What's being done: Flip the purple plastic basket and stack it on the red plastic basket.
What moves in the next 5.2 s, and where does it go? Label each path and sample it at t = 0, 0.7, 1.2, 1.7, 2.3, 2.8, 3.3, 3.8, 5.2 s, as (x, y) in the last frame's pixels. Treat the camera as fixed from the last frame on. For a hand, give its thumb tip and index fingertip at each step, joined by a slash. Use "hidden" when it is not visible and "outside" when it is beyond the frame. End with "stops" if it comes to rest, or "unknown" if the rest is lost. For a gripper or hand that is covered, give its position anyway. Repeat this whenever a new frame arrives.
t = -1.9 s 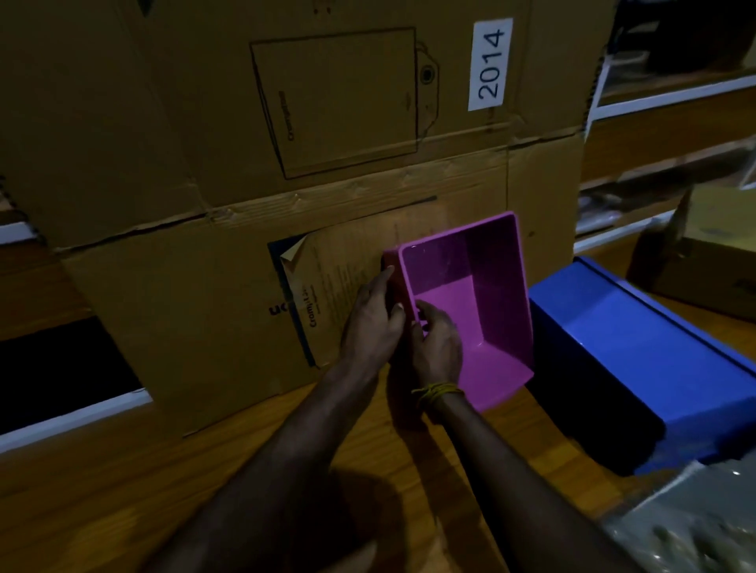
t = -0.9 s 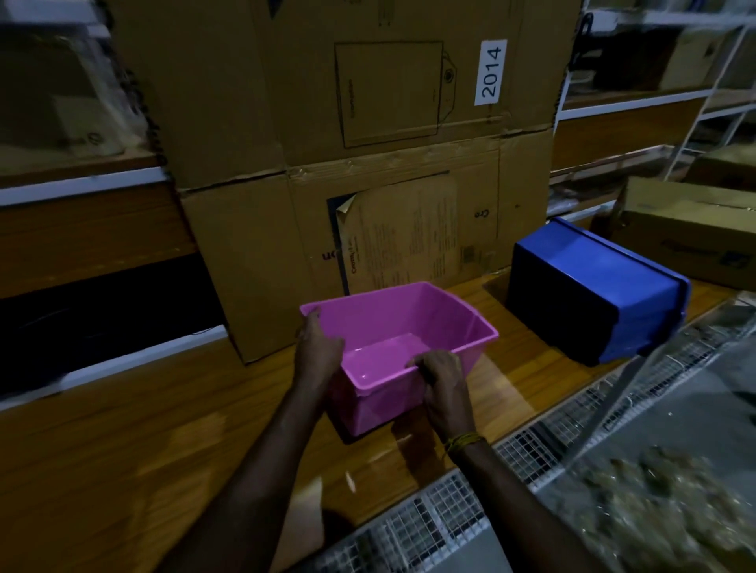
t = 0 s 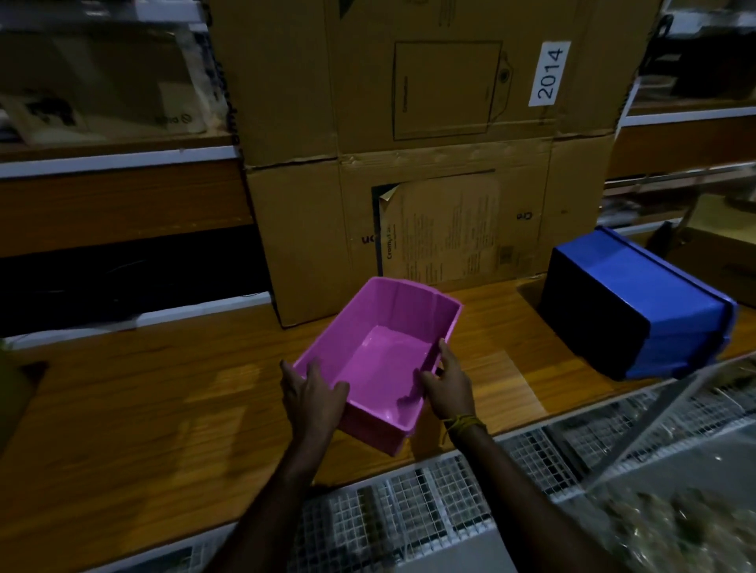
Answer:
purple plastic basket: (380, 360) (380, 382) (312, 402) (235, 397) (186, 395) (186, 387) (203, 374) (197, 377) (151, 413)
left hand: (343, 384)/(318, 359) (315, 401)/(312, 386) (220, 376)/(210, 353) (164, 426)/(170, 417) (203, 466)/(212, 459) (145, 472)/(153, 462) (162, 438)/(169, 419) (258, 429)/(256, 392) (42, 419)/(52, 416)
right hand: (422, 377)/(437, 340) (455, 372)/(438, 375) (390, 349)/(395, 329) (316, 405)/(305, 387) (248, 440)/(242, 415) (245, 402)/(242, 390) (275, 385)/(270, 374) (291, 388)/(278, 377) (239, 354)/(234, 371)

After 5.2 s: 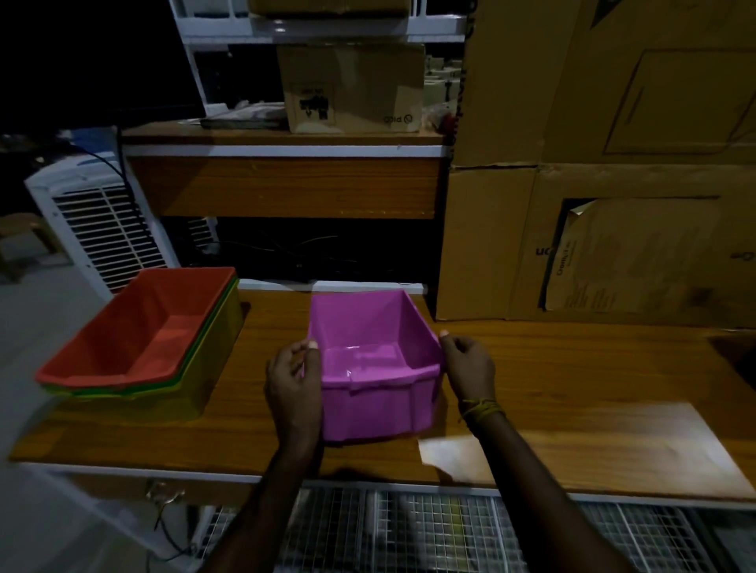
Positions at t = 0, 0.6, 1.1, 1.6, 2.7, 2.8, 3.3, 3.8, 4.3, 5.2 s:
purple plastic basket: (373, 364) (344, 369) (345, 361) (362, 340) (273, 320) (238, 303) (75, 252) (37, 282) (71, 304) (86, 312)
left hand: (311, 345)/(312, 345) (284, 338)/(298, 338) (309, 366)/(310, 358) (334, 353)/(332, 343) (261, 307)/(265, 309) (233, 291)/(239, 294) (75, 234)/(85, 236) (37, 264)/(40, 263) (71, 307)/(74, 303) (129, 332)/(132, 322)
right hand: (441, 334)/(434, 347) (440, 329)/(420, 352) (418, 365)/(409, 387) (404, 341)/(402, 340) (336, 309)/(340, 309) (312, 291)/(317, 293) (152, 230)/(162, 233) (113, 257)/(123, 258) (137, 307)/(148, 303) (156, 330)/(179, 317)

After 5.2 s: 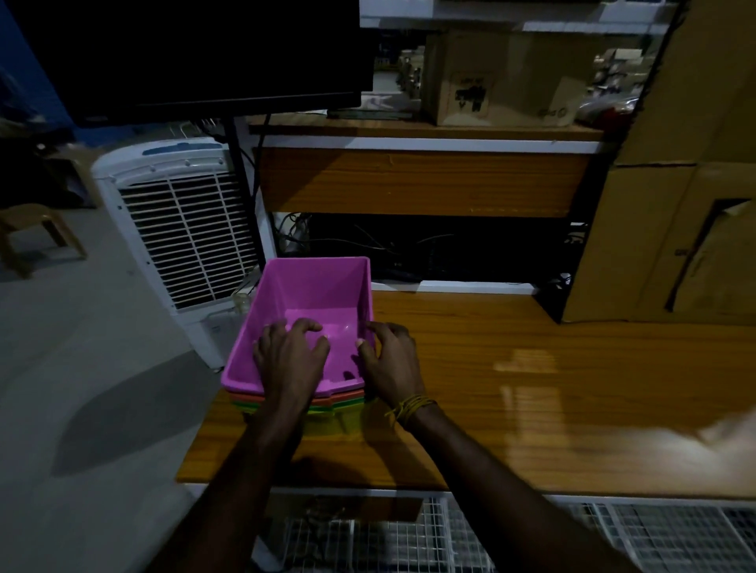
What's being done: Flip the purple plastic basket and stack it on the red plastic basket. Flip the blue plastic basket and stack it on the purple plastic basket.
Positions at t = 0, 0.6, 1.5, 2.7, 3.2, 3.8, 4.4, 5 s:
left hand: (322, 342)/(318, 331) (552, 360)/(539, 340) outside outside outside outside outside outside
right hand: (359, 341)/(367, 325) (582, 367)/(588, 343) outside outside outside outside outside outside

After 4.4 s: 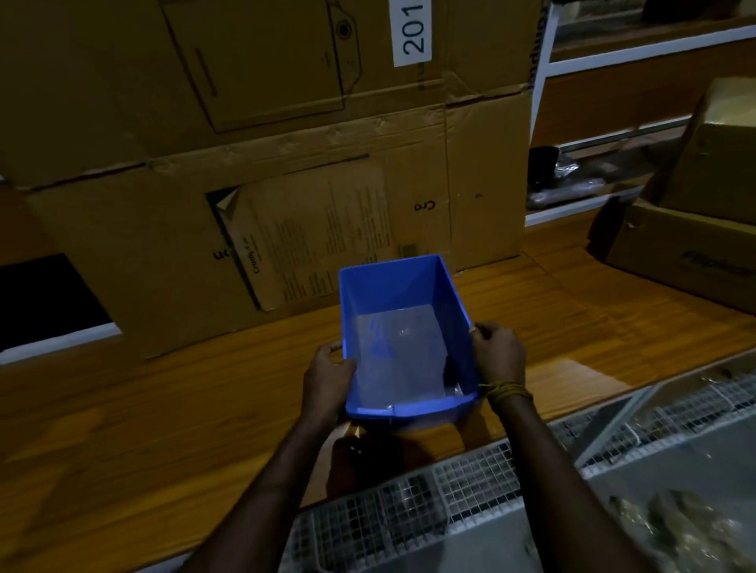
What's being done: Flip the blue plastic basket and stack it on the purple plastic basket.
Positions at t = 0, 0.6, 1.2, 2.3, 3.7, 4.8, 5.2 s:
blue plastic basket: (405, 340) (315, 383) (211, 408) (156, 417) (114, 440) (94, 442) (87, 440)
left hand: (352, 359)/(343, 342) (221, 429)/(216, 412) (129, 572)/(146, 532) (47, 501)/(64, 481) outside outside outside
right hand: (475, 328)/(475, 327) (363, 382)/(359, 379) (215, 498)/(213, 477) (192, 397)/(203, 387) outside/(28, 503) (32, 455)/(59, 432) (7, 444)/(8, 448)

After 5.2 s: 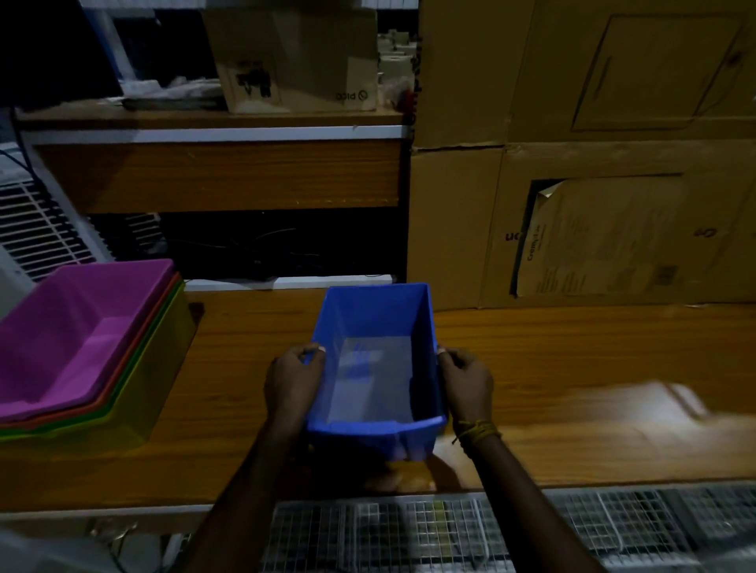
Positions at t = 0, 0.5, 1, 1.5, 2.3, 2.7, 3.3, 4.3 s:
blue plastic basket: (376, 369) (307, 382) (267, 397) (247, 395) (10, 261) outside (4, 332) (10, 344)
left hand: (320, 346)/(317, 347) (244, 316)/(253, 330) (227, 378)/(230, 368) (216, 378)/(222, 364) outside outside outside (32, 350)/(33, 337)
right hand: (442, 350)/(434, 354) (382, 329)/(377, 353) (323, 390)/(330, 387) (296, 389)/(305, 383) (30, 236)/(71, 234) outside/(4, 261) (19, 325)/(46, 320) (79, 371)/(101, 344)

